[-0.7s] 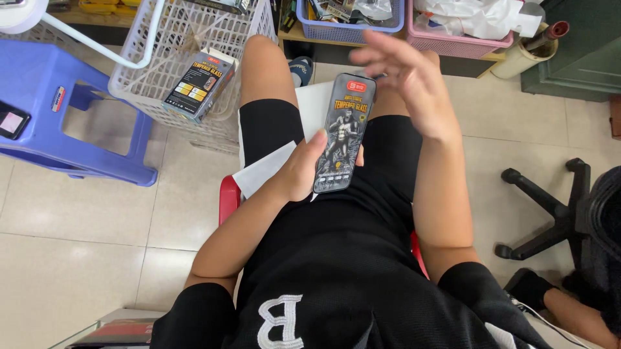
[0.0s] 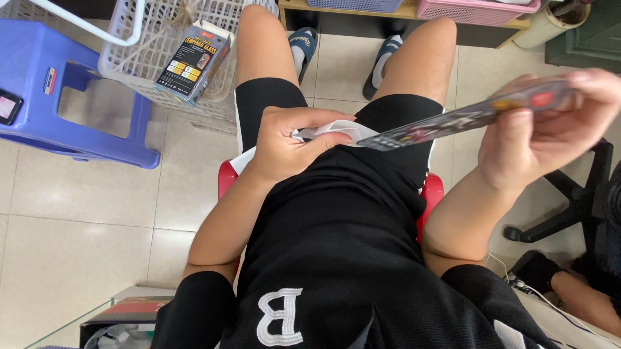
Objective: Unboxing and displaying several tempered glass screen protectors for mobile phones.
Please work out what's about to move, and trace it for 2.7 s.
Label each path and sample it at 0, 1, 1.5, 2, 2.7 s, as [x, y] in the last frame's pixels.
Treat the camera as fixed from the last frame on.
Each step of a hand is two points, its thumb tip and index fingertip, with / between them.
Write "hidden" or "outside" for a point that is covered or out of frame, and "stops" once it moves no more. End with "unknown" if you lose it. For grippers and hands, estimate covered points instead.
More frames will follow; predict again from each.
tempered glass screen protector with printed backing: [466, 116] [419, 103] hidden hidden hidden
white protective sleeve: [342, 133] [349, 131] [331, 115] [359, 84] [361, 63]
tempered glass retail box: [194, 62] [194, 62] [194, 62] [198, 50] [243, 50]
left hand: [347, 138]/[348, 119] [348, 128]/[350, 110] [332, 111]/[334, 95] [223, 49]/[193, 13] [253, 72]/[216, 27]
right hand: [512, 109]/[573, 88] [449, 99]/[508, 80] [352, 118]/[356, 89] [391, 79]/[398, 68] [406, 80]/[445, 63]

